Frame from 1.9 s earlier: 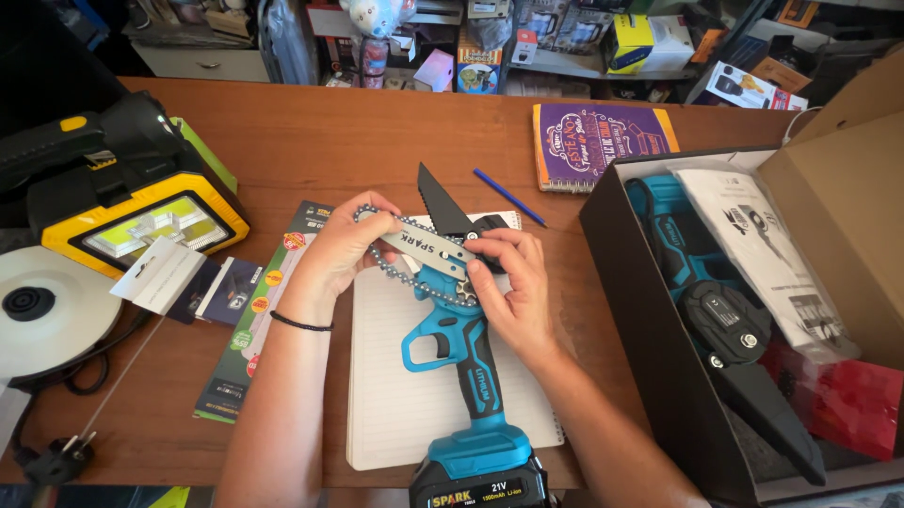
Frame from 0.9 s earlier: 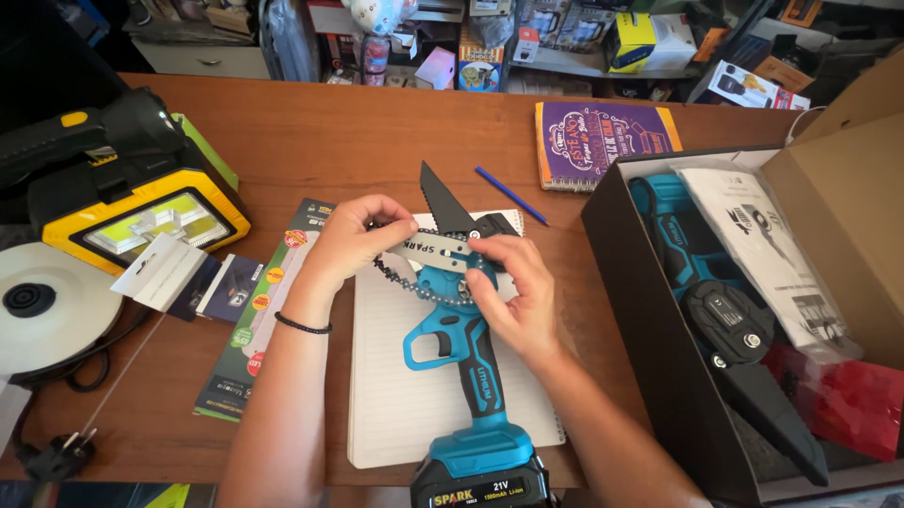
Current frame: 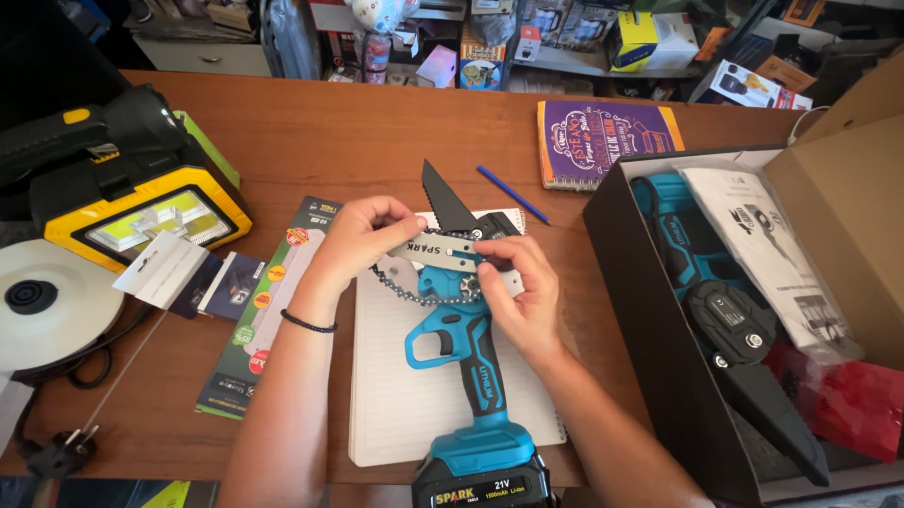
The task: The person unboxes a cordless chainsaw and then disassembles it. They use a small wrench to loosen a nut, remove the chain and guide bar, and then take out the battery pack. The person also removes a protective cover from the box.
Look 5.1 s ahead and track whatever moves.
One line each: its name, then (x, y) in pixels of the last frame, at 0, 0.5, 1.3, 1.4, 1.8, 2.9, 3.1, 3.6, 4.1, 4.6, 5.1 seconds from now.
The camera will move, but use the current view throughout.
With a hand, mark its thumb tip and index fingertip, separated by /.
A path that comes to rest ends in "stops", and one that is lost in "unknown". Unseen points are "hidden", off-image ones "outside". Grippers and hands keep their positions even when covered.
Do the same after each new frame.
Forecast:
silver SPARK guide bar: (432, 250) (434, 252) (435, 254) (436, 253) (435, 252) (441, 233) (430, 232) (349, 249) (389, 287) (379, 287) (379, 287)
saw chain loop: (410, 292) (410, 292) (411, 293) (410, 295) (409, 297) (425, 261) (420, 253) (369, 260) (391, 307) (382, 313) (382, 313)
left hand: (422, 223)/(416, 223) (430, 233)/(418, 233) (437, 241)/(415, 255) (435, 236)/(412, 253) (435, 237)/(411, 254) (408, 201)/(399, 174) (397, 185)/(388, 165) (352, 171)/(349, 161) (405, 228)/(393, 222) (432, 232)/(436, 238) (434, 243)/(437, 239)
right hand: (482, 261)/(477, 245) (480, 262)/(480, 246) (479, 263)/(484, 244) (477, 264)/(481, 245) (477, 266)/(481, 245) (504, 250)/(508, 240) (491, 260)/(497, 237) (483, 263)/(487, 245) (452, 297)/(451, 268) (450, 299)/(446, 268) (451, 300)/(442, 263)

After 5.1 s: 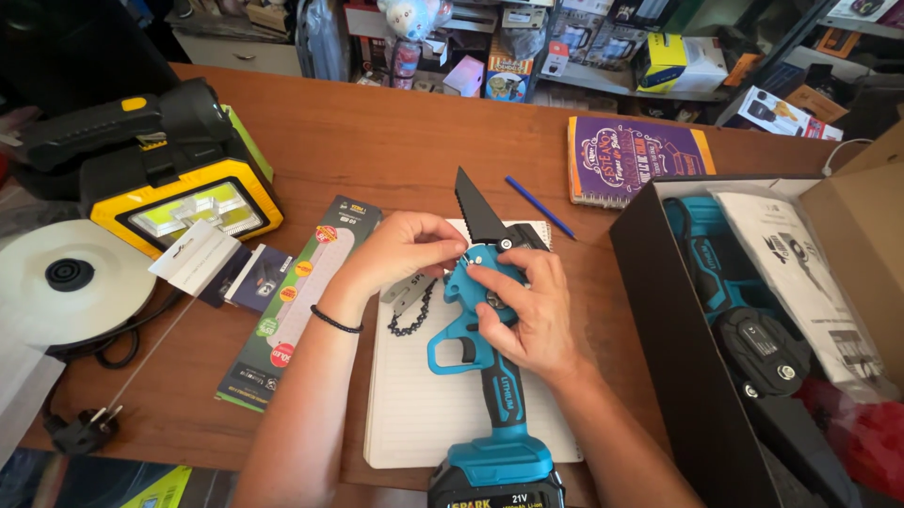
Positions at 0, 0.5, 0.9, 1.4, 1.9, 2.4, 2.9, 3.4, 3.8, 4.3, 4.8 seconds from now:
left hand: (463, 250)/(465, 245) (463, 249)/(464, 233) (463, 251)/(462, 232) (460, 247)/(457, 227) (459, 246)/(455, 219) (462, 254)/(461, 226) stops
right hand: (479, 307)/(472, 270) (484, 300)/(492, 264) stops

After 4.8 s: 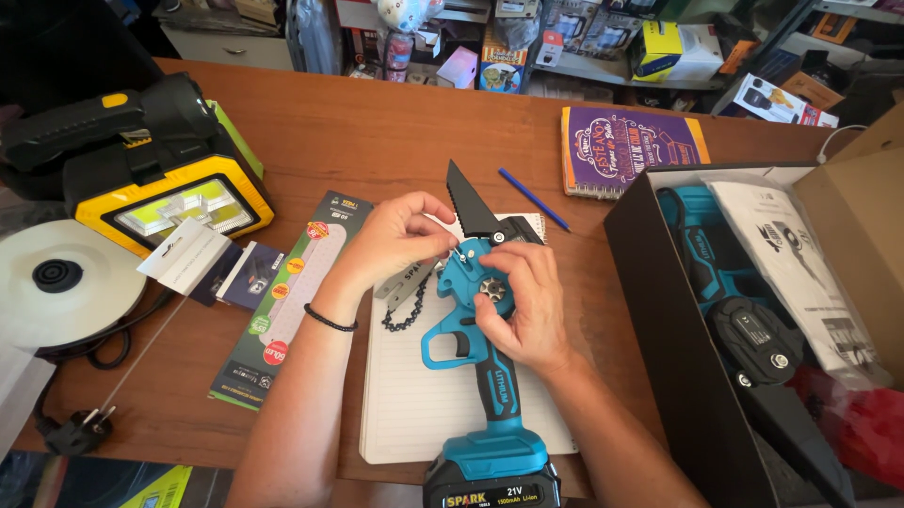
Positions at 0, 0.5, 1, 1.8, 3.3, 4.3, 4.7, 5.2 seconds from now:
left hand: (449, 245)/(452, 222) (456, 241)/(452, 228) (455, 241)/(451, 223) (456, 244)/(450, 222) (454, 244)/(449, 217) (455, 242)/(447, 219) (457, 242)/(447, 228) (457, 243)/(457, 245)
right hand: (475, 293)/(483, 259) (477, 291)/(482, 258) (477, 293)/(483, 259) (477, 293)/(483, 258) (477, 293)/(483, 259) (477, 293)/(483, 259) (478, 293)/(476, 267) (479, 294)/(471, 274)

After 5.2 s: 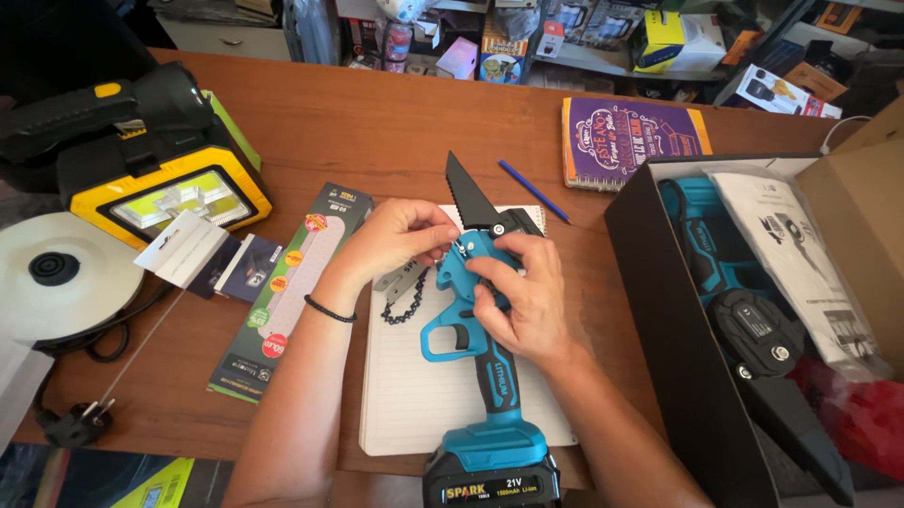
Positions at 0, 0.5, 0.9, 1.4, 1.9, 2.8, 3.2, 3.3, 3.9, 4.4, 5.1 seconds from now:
teal mini chainsaw with battery: (484, 339) (487, 338) (486, 325) stops
left hand: (456, 234)/(456, 236) (454, 230)/(460, 227) (449, 228)/(456, 220) (447, 226)/(452, 230) (446, 221)/(451, 223) (446, 228)/(450, 229) (445, 229)/(452, 228) (446, 228)/(450, 228) (438, 215)/(441, 238) (433, 215)/(457, 231) (445, 231)/(466, 212)
right hand: (478, 285)/(470, 265) (478, 279)/(473, 258) (473, 263)/(474, 249) (466, 239)/(467, 232) (462, 240)/(473, 237) (461, 241)/(473, 238) (460, 240)/(471, 237) (462, 239)/(471, 234) (470, 230)/(474, 217) (518, 497)/(581, 391) (440, 485)/(542, 446)

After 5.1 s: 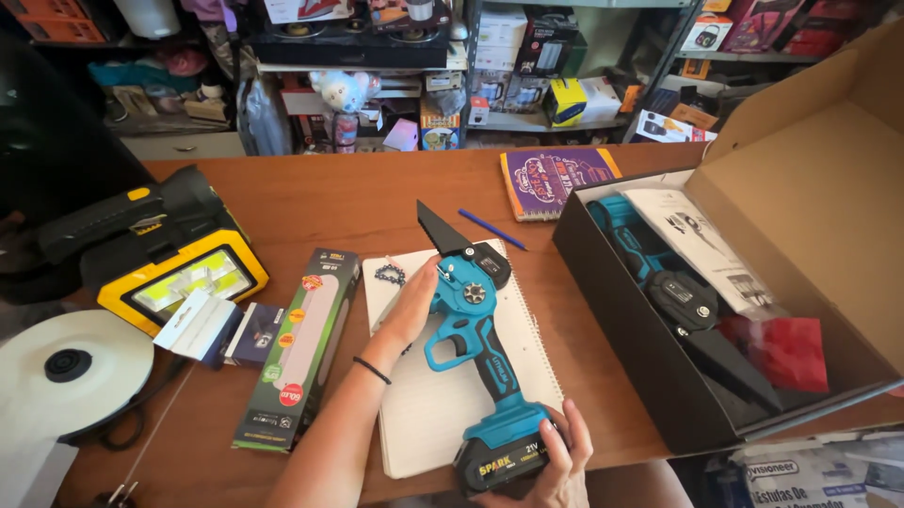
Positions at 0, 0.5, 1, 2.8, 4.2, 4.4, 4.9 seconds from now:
teal mini chainsaw with battery: (482, 341) (489, 326) (481, 268) (504, 334) stops
white manual in plastic sleeve: (698, 246) (698, 246) (698, 246) (698, 246) (765, 212) (772, 218) (809, 215)
red plastic bag: (780, 350) (780, 350) (780, 350) (773, 343) (751, 342) stops
left hand: (431, 266)/(443, 252) (415, 256)/(441, 241) (399, 250)/(398, 233) (566, 439)/(522, 428) (788, 258)/(831, 221) (796, 252)/(842, 220) (816, 237)/(856, 219)
right hand: (468, 488)/(547, 424) (519, 459)/(601, 376) (567, 281)/(582, 243) (799, 372)/(809, 313) (874, 358)/(863, 356) (876, 359)/(862, 356) (876, 350)/(862, 347)

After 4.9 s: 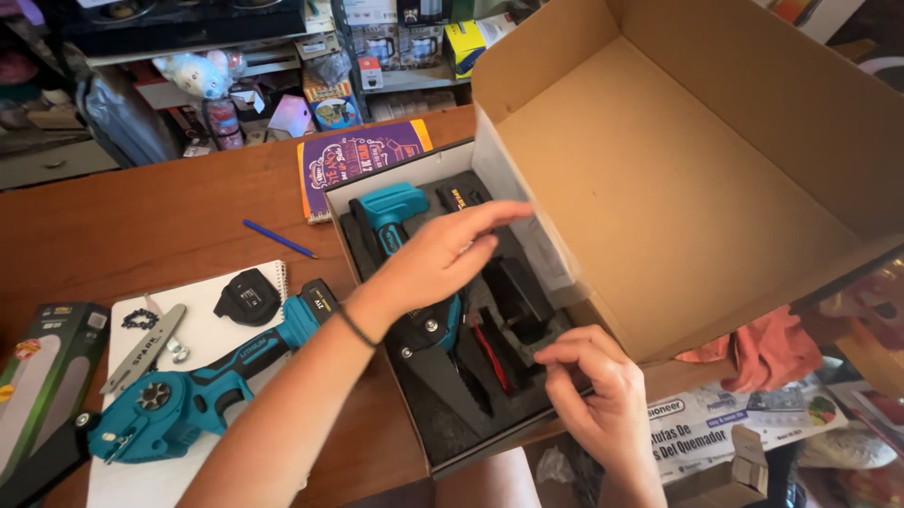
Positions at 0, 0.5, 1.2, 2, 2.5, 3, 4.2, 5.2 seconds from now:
teal mini chainsaw with black side cover: (427, 322) (424, 315) (437, 303) (431, 269) (425, 253) (430, 265) (409, 287) (255, 379)
left hand: (488, 241)/(527, 214) (418, 400)/(444, 286) (446, 384)/(453, 282) (428, 310)/(438, 259) (431, 264)/(430, 226) (447, 265)/(445, 226) (449, 272)/(441, 232) (246, 338)/(280, 312)
right hand: (555, 363)/(538, 363) (552, 367)/(535, 365) (549, 360)/(535, 354) (547, 350)/(537, 345) (532, 355)/(525, 349) (474, 390)/(454, 375) (434, 331)/(422, 323) (222, 456)/(230, 452)

